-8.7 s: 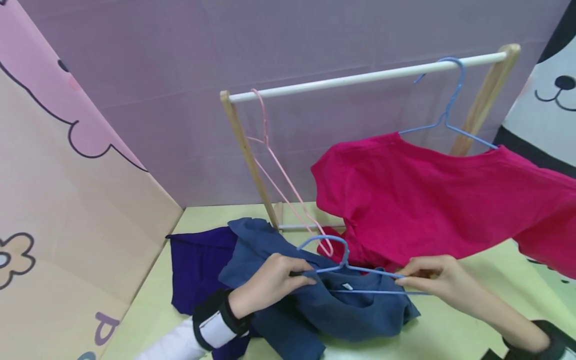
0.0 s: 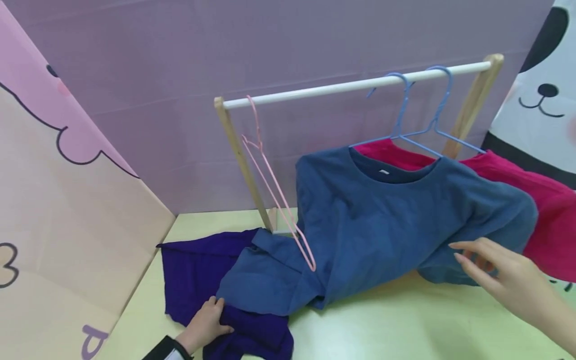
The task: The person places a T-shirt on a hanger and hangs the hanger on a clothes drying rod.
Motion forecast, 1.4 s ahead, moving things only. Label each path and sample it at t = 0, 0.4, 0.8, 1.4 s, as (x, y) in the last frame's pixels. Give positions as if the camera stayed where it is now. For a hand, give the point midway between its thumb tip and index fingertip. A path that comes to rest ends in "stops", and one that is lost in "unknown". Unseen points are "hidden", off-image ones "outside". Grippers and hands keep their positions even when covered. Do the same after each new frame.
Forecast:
dark purple T-shirt: (205, 282) (205, 283) (220, 284) (256, 274)
left hand: (231, 319) (224, 313) (219, 268) (229, 209)
right hand: (452, 254) (442, 270) (440, 272) (447, 274)

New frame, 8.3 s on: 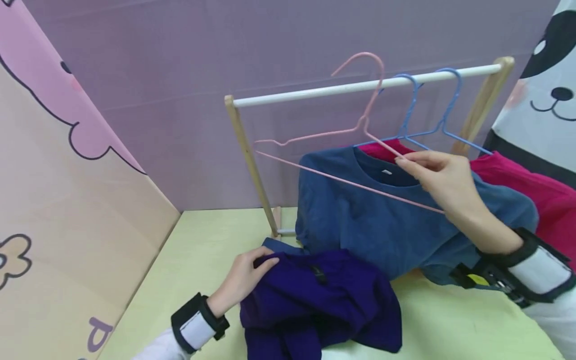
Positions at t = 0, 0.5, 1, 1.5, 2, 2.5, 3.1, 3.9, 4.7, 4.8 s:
dark purple T-shirt: (321, 303) (319, 303) (319, 302) (320, 302) (320, 305) (320, 305) (313, 306) (309, 303) stops
pink hanger: (363, 135) (404, 187) (414, 219) (395, 232) (360, 245) (324, 256) (299, 260) (283, 254) (279, 256) (277, 254)
left hand: (280, 258) (274, 255) (274, 255) (281, 269) (289, 273) (293, 270) (298, 264) (282, 254) (276, 254) (274, 252)
right hand: (399, 162) (446, 204) (456, 231) (436, 241) (403, 252) (364, 263) (336, 270) (347, 271) (345, 294) (350, 293)

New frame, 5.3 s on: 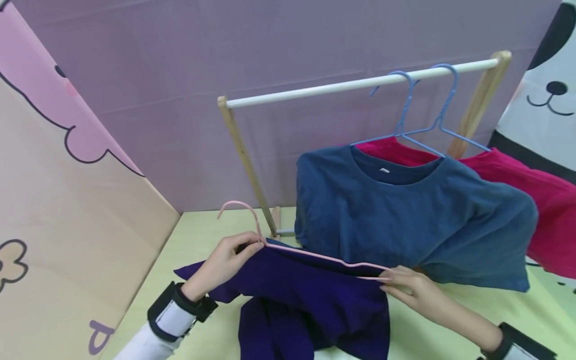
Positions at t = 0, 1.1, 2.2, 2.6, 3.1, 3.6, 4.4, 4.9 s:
dark purple T-shirt: (306, 295) (313, 297) (321, 304) (335, 303) (344, 293) (365, 245) (361, 228) (362, 234)
pink hanger: (268, 245) (297, 251) (312, 244) (336, 235) (342, 218) (361, 140) (358, 127) (357, 139)
left hand: (265, 245) (297, 252) (304, 249) (298, 246) (287, 236) (273, 242) (280, 261) (283, 268)
right hand: (380, 286) (374, 258) (376, 269) (400, 269) (413, 253) (437, 186) (427, 164) (421, 175)

